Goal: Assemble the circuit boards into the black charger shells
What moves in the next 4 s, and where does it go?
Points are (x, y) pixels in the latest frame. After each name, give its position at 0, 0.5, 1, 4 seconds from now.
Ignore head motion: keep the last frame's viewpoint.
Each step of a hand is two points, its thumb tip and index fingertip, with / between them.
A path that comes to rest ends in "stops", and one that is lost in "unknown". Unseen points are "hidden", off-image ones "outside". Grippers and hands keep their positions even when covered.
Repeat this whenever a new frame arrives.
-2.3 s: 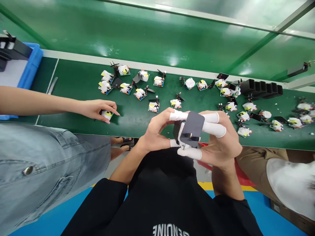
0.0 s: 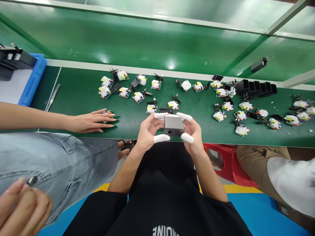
black charger shell: (174, 125) (173, 124) (173, 124) (56, 135)
circuit board with black plug cap: (170, 115) hidden hidden outside
left hand: (169, 142)/(164, 115) (170, 135)/(162, 119) (169, 133)/(161, 120) unknown
right hand: (179, 135)/(179, 115) (181, 124)/(176, 116) (180, 123)/(175, 118) (162, 127)/(162, 130)

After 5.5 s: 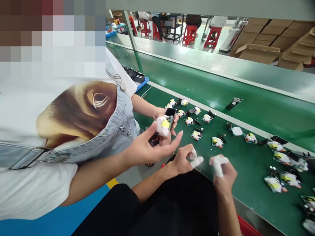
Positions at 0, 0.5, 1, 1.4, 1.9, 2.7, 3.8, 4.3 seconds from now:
circuit board with black plug cap: (218, 141) (218, 141) (218, 141) (218, 141) (218, 141) (218, 141) (223, 146) (226, 147)

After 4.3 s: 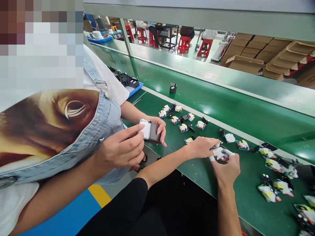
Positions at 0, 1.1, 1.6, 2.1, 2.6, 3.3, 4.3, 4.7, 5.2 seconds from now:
circuit board with black plug cap: (220, 153) (220, 154) (220, 152) (215, 141) (218, 153) (215, 151) (217, 153) (215, 153) (222, 165)
black charger shell: hidden hidden hidden hidden hidden outside (185, 147) (186, 150) (189, 152)
left hand: (213, 150)/(215, 149) (215, 151)/(217, 150) (217, 157)/(218, 149) (214, 151)/(208, 141) (222, 158)/(216, 151) (222, 156)/(222, 148) (184, 159)/(186, 144) (189, 159)/(192, 146) (193, 165)/(196, 148)
right hand: (213, 153)/(221, 154) (213, 153)/(223, 159) (217, 154)/(227, 161) (230, 159)/(239, 157) outside (304, 182)/(307, 180) (211, 155)/(224, 160) (209, 150)/(220, 147) (234, 171)/(224, 162)

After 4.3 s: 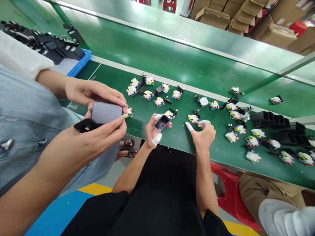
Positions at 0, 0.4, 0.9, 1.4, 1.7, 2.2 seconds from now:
circuit board with black plug cap: (193, 119) (192, 119) (199, 128) (192, 132) (186, 134) (192, 136)
black charger shell: (162, 123) (164, 124) (167, 126) (172, 132) (171, 136) (173, 140)
left hand: (163, 135)/(163, 118) (168, 132)/(169, 119) (173, 137)/(173, 120) (177, 136)/(180, 124) (185, 145)/(180, 130) (191, 151)/(181, 131)
right hand: (189, 122)/(199, 123) (187, 118)/(196, 113) (208, 130)/(200, 125) (192, 136)/(201, 127) (184, 141)/(200, 141) (183, 140)/(190, 126)

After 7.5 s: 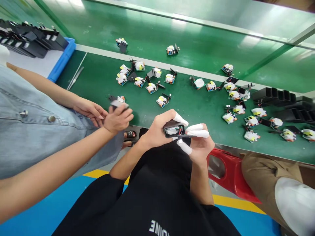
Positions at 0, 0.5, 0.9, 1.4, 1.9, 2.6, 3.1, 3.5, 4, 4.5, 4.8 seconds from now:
circuit board with black plug cap: (174, 130) (175, 134) (176, 127) (176, 128) (176, 125) (180, 118) (228, 110) (221, 120) (231, 121) (238, 121) (241, 121)
black charger shell: (171, 129) (172, 133) (172, 125) (172, 125) (170, 122) (172, 117) (200, 102) (226, 80) (269, 67) (279, 67) (285, 55)
circuit board with black plug cap: hidden hidden outside outside outside outside outside outside outside (311, 62) (309, 55)
left hand: (184, 135)/(185, 126) (182, 138)/(183, 130) (168, 125)/(174, 126) (170, 124)/(175, 125) (165, 123)/(174, 123) (171, 117)/(177, 112) (196, 106)/(203, 100) (228, 86)/(226, 82) (259, 77)/(267, 69) (269, 75)/(280, 65) (275, 66)/(284, 53)
right hand: (176, 142)/(189, 135) (178, 142)/(188, 136) (181, 135)/(179, 126) (181, 128)/(179, 135) (182, 129)/(185, 138) (173, 125)/(184, 111) (221, 110)/(233, 104) (214, 118)/(221, 116) (226, 117)/(228, 117) (234, 118)/(236, 116) (235, 118)/(238, 118)

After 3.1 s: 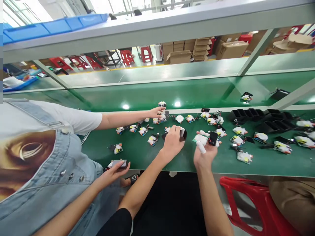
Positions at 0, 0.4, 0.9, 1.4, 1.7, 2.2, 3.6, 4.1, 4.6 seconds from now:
circuit board with black plug cap: (201, 139) (205, 147) (213, 146) (220, 145) (221, 145) (219, 149) (195, 163) (189, 162) (190, 163)
black charger shell: (181, 135) (196, 114) (225, 98) (235, 94) (228, 90) (197, 136) (186, 156) (184, 156) (186, 158)
circuit board with black plug cap: (247, 98) (247, 98) (247, 98) (241, 93) (238, 90) (198, 127) (205, 132) hidden hidden
left hand: (180, 139)/(183, 133) (200, 117)/(197, 115) (223, 104)/(224, 99) (233, 100)/(235, 93) (227, 97)/(226, 90) (198, 138)/(196, 132) (197, 175)/(193, 145) (194, 167)/(193, 146) (200, 171)/(192, 150)
right hand: (195, 140)/(204, 133) (197, 147)/(205, 143) (206, 144)/(210, 142) (212, 144)/(217, 141) (213, 144)/(219, 142) (219, 147)/(222, 146) (184, 179)/(201, 159) (181, 183)/(195, 161) (176, 180)/(195, 160)

